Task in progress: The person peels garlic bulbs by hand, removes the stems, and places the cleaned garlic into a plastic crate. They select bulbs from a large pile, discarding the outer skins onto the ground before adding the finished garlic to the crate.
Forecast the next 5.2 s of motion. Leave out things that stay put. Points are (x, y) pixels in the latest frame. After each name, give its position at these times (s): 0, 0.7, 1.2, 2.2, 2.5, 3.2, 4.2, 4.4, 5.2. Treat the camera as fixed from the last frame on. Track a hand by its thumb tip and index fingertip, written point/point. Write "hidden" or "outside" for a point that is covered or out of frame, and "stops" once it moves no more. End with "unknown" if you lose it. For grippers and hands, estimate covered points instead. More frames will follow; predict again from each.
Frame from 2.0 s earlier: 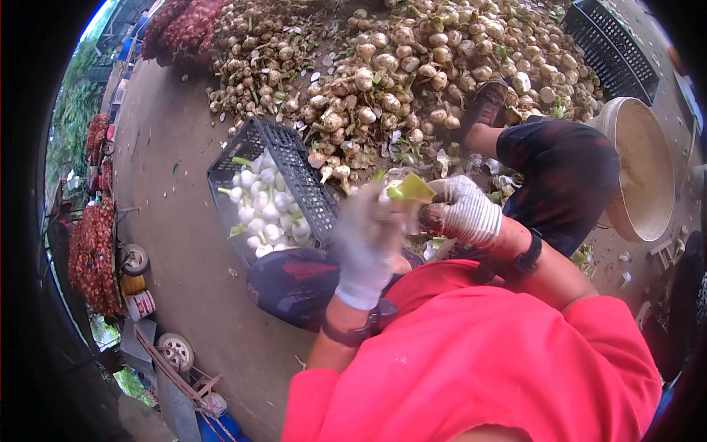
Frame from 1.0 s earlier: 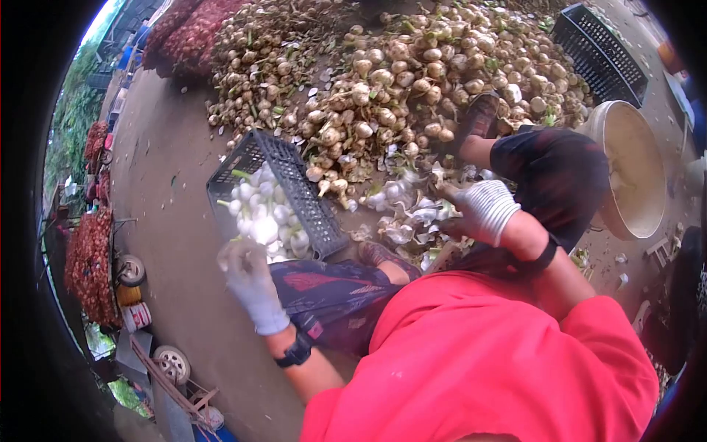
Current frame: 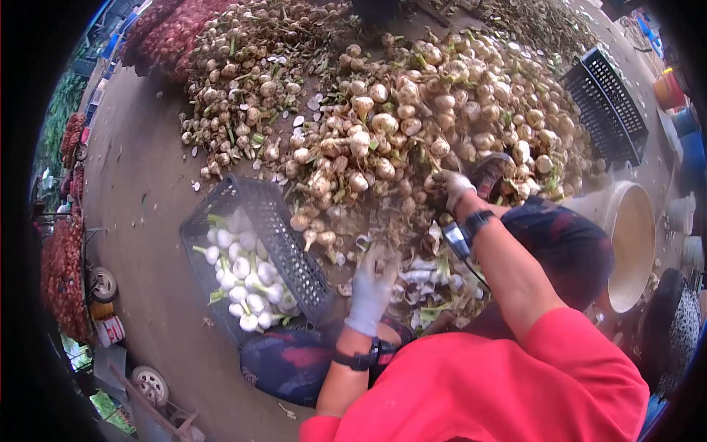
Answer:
garlic bulb: hidden (407, 350) (405, 352) (349, 345) (289, 318) hidden hidden hidden hidden
garlic bulb: hidden hidden hidden hidden hidden hidden (410, 374) (396, 375) (421, 349)
left hand: (395, 264)/(384, 251) (420, 358)/(407, 344) (415, 361)/(405, 341) (300, 353)/(320, 336) (257, 329)/(270, 319) (372, 283)/(371, 271) (417, 376)/(414, 374) (415, 379)/(398, 352) (415, 339)/(425, 326)
right hand: (432, 174)/(430, 175) (425, 330)/(415, 329) (427, 341)/(418, 343) (448, 348)/(441, 341) (510, 327)/(500, 323) (418, 185)/(421, 177) (423, 361)/(413, 361) (429, 367)/(420, 370) (443, 353)/(434, 347)

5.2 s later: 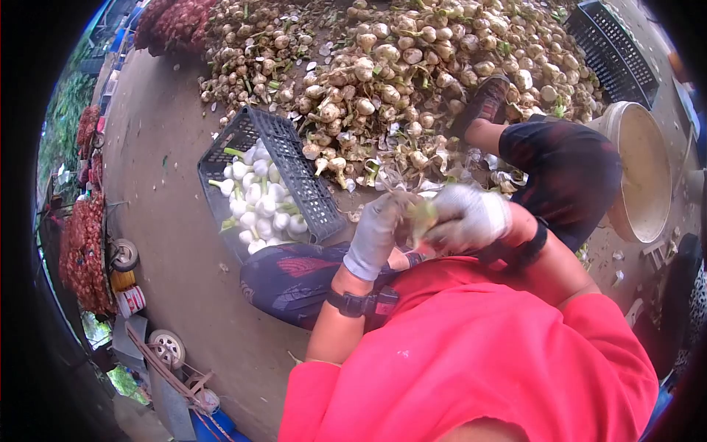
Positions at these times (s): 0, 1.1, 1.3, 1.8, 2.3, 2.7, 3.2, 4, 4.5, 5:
garlic bulb: (413, 224) (409, 245) (383, 224) (399, 231) (396, 220) (401, 232) (388, 219) hidden hidden hidden
garlic bulb: hidden hidden hidden hidden hidden hidden hidden hidden (376, 95) (390, 238)
left hand: (404, 204)/(420, 205) (386, 239)/(384, 234) (368, 227)/(362, 224) (398, 251)/(400, 244) (392, 249)/(399, 242) (383, 269)/(392, 266) (400, 260)/(398, 261) (291, 194)/(275, 173) (378, 104)/(373, 86) (394, 245)/(386, 205)
right hand: (438, 230)/(429, 224) (426, 180)/(424, 170) (427, 216)/(428, 193) (419, 190)/(428, 181) (412, 242)/(411, 226) (441, 177)/(435, 168) (412, 233)/(419, 226) (444, 196)/(441, 190) (439, 137)/(430, 131) (393, 217)/(397, 224)

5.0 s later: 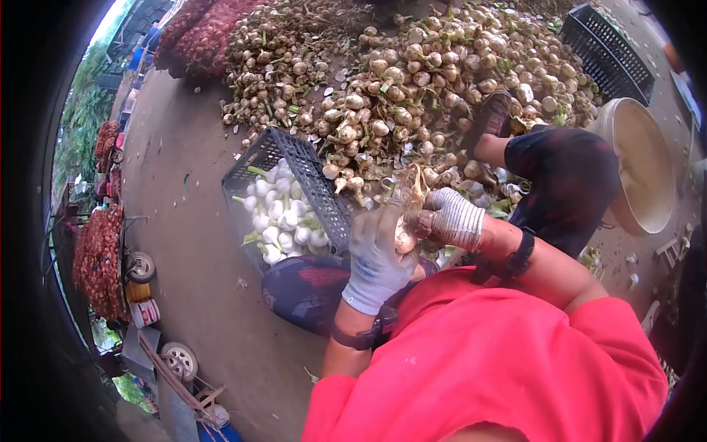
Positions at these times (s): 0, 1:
garlic bulb: (404, 235) (410, 206)
left hand: (408, 243)/(399, 202) (393, 215)/(398, 201)
right hand: (406, 216)/(410, 225) (442, 228)/(420, 218)

